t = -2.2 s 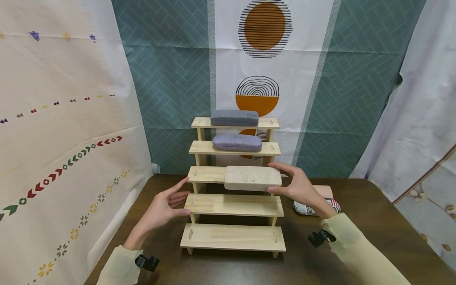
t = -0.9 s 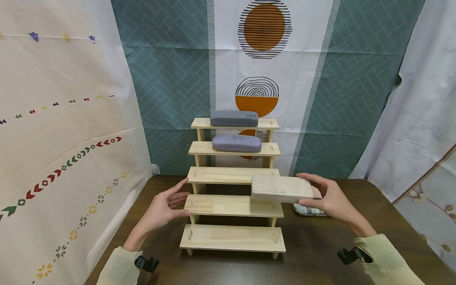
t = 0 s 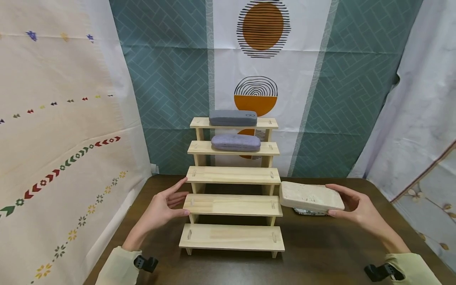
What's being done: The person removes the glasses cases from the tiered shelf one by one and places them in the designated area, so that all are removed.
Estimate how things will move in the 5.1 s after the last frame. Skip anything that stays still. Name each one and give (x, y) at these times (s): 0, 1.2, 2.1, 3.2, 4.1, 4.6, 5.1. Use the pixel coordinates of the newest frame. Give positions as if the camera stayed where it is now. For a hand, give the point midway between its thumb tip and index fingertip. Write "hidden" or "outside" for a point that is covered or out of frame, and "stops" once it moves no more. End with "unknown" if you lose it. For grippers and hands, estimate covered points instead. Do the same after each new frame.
beige glasses case: (311, 197) (325, 219) (326, 223) stops
right hand: (327, 199) (340, 218) (340, 221) stops

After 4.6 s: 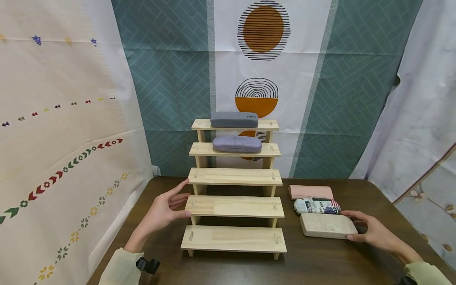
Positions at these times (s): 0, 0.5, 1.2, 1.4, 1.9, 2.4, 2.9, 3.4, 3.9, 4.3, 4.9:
right hand: (341, 225) (341, 225) (341, 222) (340, 212) (307, 180) (275, 155) (260, 146) (253, 143) stops

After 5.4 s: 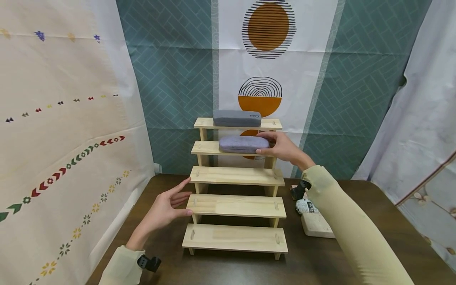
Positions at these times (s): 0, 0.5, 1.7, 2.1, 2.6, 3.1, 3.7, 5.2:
purple glasses case: (244, 144) (245, 144) (247, 149) (254, 151) (263, 158) (276, 171) (297, 185) (333, 221)
right hand: (254, 143) (255, 143) (259, 147) (266, 151) (278, 159) (291, 171) (313, 187) (350, 223)

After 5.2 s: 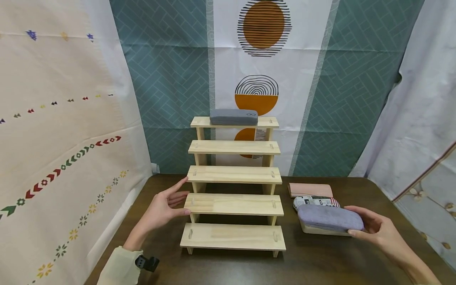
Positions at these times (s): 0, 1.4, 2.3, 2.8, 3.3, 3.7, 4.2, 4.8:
purple glasses case: (330, 218) (339, 241) stops
right hand: (347, 219) (354, 239) (351, 243) (350, 244) (350, 245) (350, 244) (351, 244) (354, 244)

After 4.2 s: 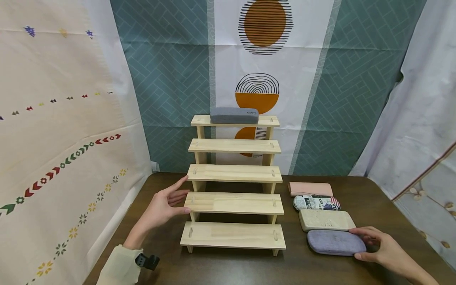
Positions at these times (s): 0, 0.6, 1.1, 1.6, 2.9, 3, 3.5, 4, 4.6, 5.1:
right hand: (351, 243) (354, 243) (352, 228) (328, 201) (268, 129) (264, 124) (253, 114) stops

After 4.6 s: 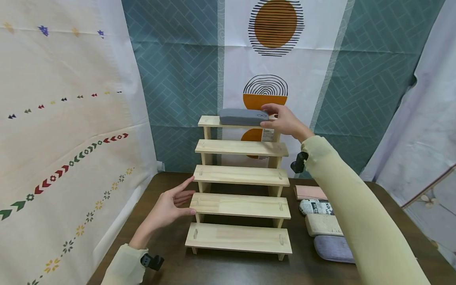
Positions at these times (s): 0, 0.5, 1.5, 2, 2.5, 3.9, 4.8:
gray glasses case: (244, 117) (247, 119) (250, 119) (252, 121) (252, 124) (263, 155) (305, 179)
right hand: (259, 117) (259, 117) (259, 119) (262, 120) (263, 124) (276, 155) (316, 178)

